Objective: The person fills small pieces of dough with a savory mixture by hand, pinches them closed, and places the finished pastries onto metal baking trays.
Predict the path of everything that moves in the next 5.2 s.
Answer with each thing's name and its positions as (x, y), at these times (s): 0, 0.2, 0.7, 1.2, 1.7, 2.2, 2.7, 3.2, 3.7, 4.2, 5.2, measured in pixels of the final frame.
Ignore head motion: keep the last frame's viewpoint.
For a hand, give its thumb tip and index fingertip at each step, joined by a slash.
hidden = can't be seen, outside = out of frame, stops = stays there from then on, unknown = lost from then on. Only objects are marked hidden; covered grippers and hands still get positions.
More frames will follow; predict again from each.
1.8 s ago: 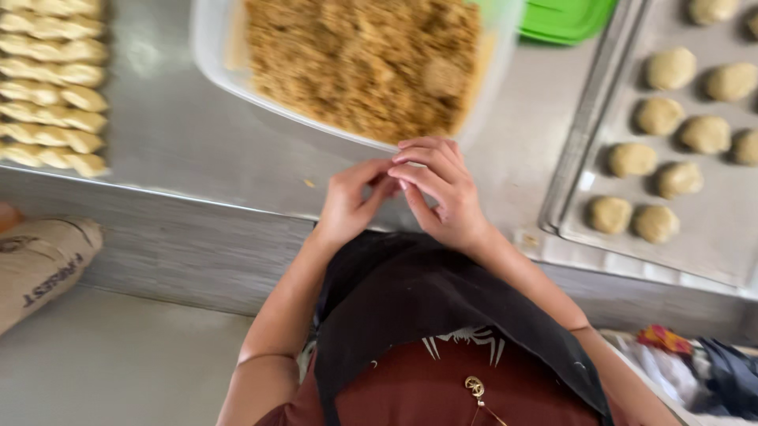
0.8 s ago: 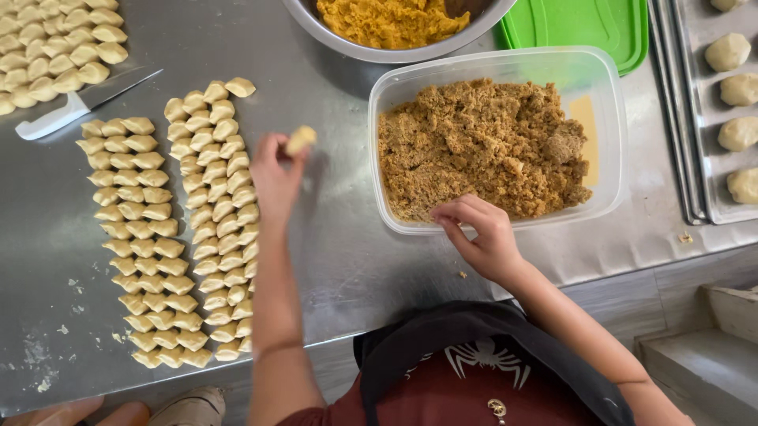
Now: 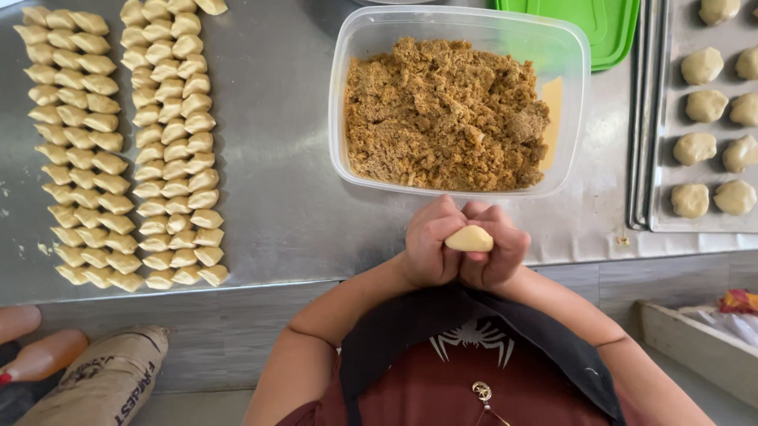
pale dough piece / pastry: (469, 240) (465, 207) (418, 130) (404, 122) (405, 126) (420, 116) (420, 121) (436, 116) (451, 131) (452, 134) (466, 172)
left hand: (470, 235)/(466, 224) (449, 202)/(443, 193) (417, 128)/(407, 131) (401, 115)/(392, 113) (399, 112)/(391, 108) (412, 118)/(403, 90) (411, 120)/(413, 89) (413, 112)/(422, 89) (444, 134)/(450, 111) (438, 129)/(447, 114) (461, 196)/(460, 148)
right hand: (473, 258)/(478, 223) (480, 208)/(486, 198) (437, 166)/(432, 104) (448, 151)/(438, 115) (449, 146)/(423, 127) (455, 124)/(445, 109) (426, 127)/(407, 117) (479, 98)/(464, 70) (459, 132)/(464, 115) (475, 120)/(472, 123) (488, 195)/(486, 155)

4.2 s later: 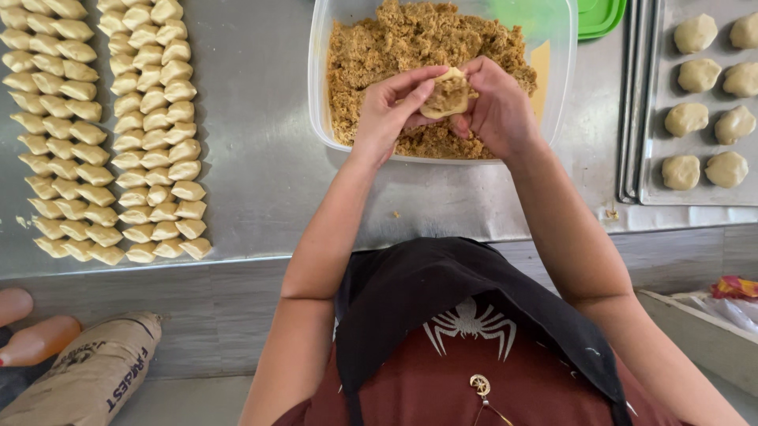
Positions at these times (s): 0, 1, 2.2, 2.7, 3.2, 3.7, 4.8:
pale dough piece / pastry: (445, 93) (459, 131) (528, 190) (525, 195) (522, 191) (518, 188) (528, 182)
left hand: (431, 87)/(441, 71) (453, 159)/(453, 103) (522, 197)/(534, 173) (513, 198)/(519, 185) (506, 193)/(509, 170) (514, 187)/(510, 185) (492, 185)/(498, 172)
right hand: (470, 76)/(467, 81) (482, 157)/(481, 111) (524, 200)/(527, 184) (520, 199)/(528, 186) (534, 200)/(539, 181) (523, 190)/(526, 185) (517, 207)/(526, 182)

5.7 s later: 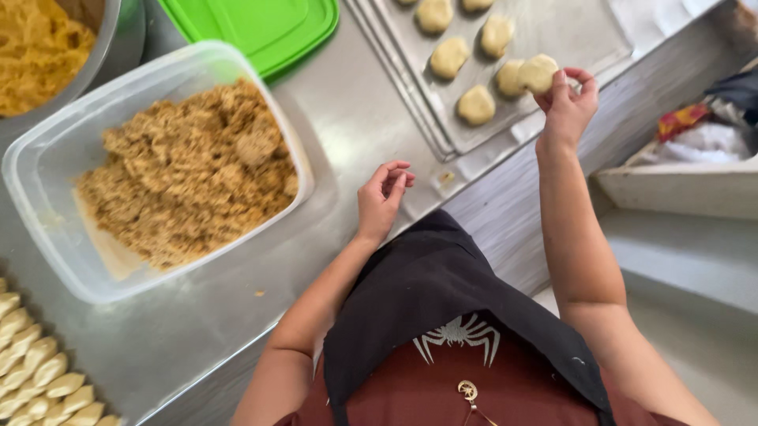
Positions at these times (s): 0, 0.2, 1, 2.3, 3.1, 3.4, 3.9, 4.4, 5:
pale dough piece / pastry: (538, 73) (519, 61) (519, 48) hidden hidden hidden hidden hidden hidden
pale dough piece / pastry: hidden hidden hidden hidden (54, 213) (178, 307) (185, 232) (195, 218) (221, 205)
left hand: (402, 176)/(407, 166) (416, 167)/(420, 159) (426, 158)/(431, 152) (81, 255)/(59, 237) (84, 218)/(45, 210) (228, 293)/(216, 271) (190, 222)/(185, 218) (202, 206)/(194, 206) (232, 197)/(222, 205)
right hand: (561, 69)/(566, 70) (541, 53)/(546, 54) (485, 97)/(509, 47) (190, 267)/(175, 270) (185, 261)/(171, 237) (220, 300)/(215, 262) (260, 208)/(248, 198) (268, 169)/(237, 159) (284, 173)/(248, 151)

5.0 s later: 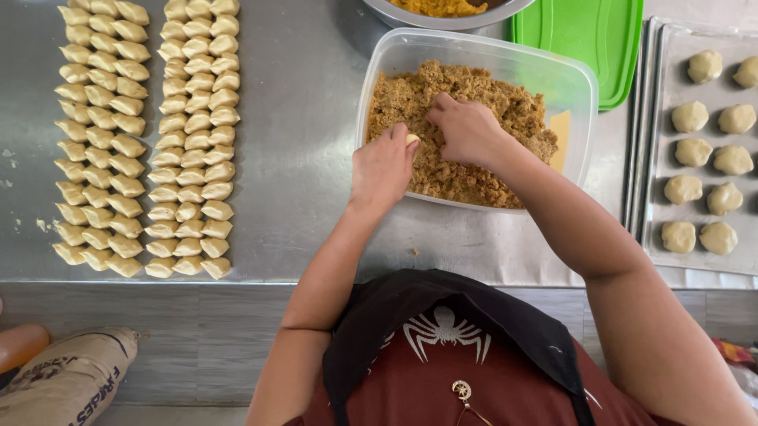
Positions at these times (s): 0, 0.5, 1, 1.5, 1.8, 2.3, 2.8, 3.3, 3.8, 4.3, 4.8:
pale dough piece / pastry: (411, 141) (411, 143) (409, 141) (408, 141) (415, 147) (418, 145) (440, 115) (439, 120) (437, 126) (450, 178) (422, 216)
left hand: (416, 141)/(400, 142) (416, 144)/(401, 143) (415, 142)/(400, 142) (413, 143)/(398, 142) (420, 149)/(405, 147) (423, 149)/(410, 144) (440, 117)/(429, 102) (454, 127)/(450, 101) (454, 131)/(446, 110) (452, 191)/(463, 161) (422, 218)/(433, 209)
right hand: (448, 152)/(432, 120) (434, 133)/(436, 119) (427, 126)/(442, 121) (439, 131)/(453, 121) (454, 113)/(463, 103) (454, 151)/(469, 118) (470, 126)/(476, 102) (455, 136)/(457, 119) (457, 143)/(466, 140) (458, 194)/(453, 165) (432, 219)/(432, 209)

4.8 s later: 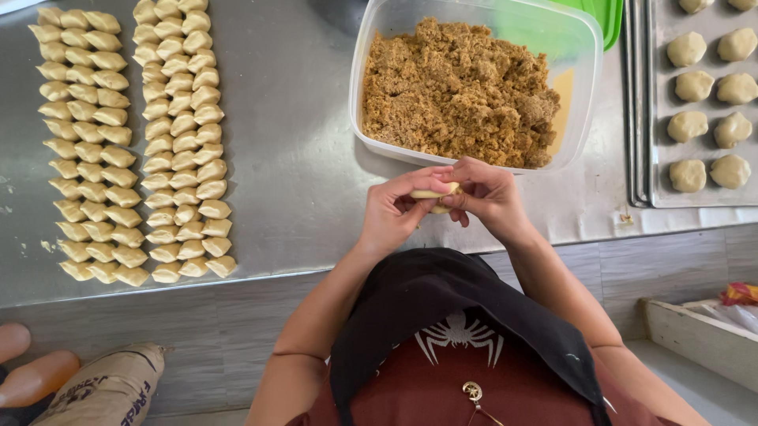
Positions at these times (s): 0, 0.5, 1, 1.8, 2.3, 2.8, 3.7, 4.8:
pale dough piece / pastry: (436, 195) (436, 198) (429, 213) (459, 197) (442, 196) stops
left hand: (435, 198)/(446, 187) (427, 197)/(438, 199) (427, 234)/(435, 195) (451, 198)/(457, 183) (442, 198)/(447, 169) (430, 203)/(436, 177) (442, 196)/(445, 174) (437, 195)/(436, 191)
right hand: (446, 197)/(444, 187) (447, 197)/(439, 193) (439, 212)/(439, 206) (460, 204)/(463, 185) (452, 207)/(446, 198) (445, 204)/(439, 190) (447, 202)/(452, 181) (452, 207)/(448, 195)

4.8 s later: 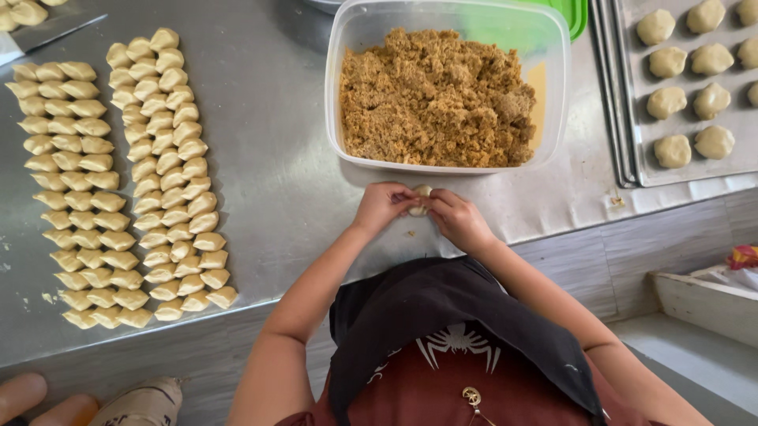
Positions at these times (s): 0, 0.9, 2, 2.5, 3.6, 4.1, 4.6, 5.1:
pale dough piece / pastry: (753, 93) (753, 93) (753, 93) (753, 93) (753, 93) (753, 93) (697, 149) (682, 157)
pale dough piece / pastry: (420, 201) (422, 201) (647, 215) (706, 201) (620, 175) (647, 185) (664, 211) (638, 226)
metal baking tray of pastries: (694, 83) (694, 83) (694, 83) (694, 83) (694, 83) (694, 83) (665, 114) (649, 118)
left hand: (416, 202)/(416, 198) (421, 194)/(417, 185) (674, 215)/(667, 188) (728, 197)/(714, 182) (638, 205)/(639, 178) (561, 199)/(565, 190) (541, 248)/(521, 252) (560, 248)/(555, 231)
right hand: (430, 214)/(424, 202) (432, 200)/(432, 199) (687, 202)/(683, 194) (736, 202)/(736, 187) (646, 216)/(641, 178) (713, 189)/(716, 166) (739, 184)/(732, 183) (743, 198)/(725, 195)

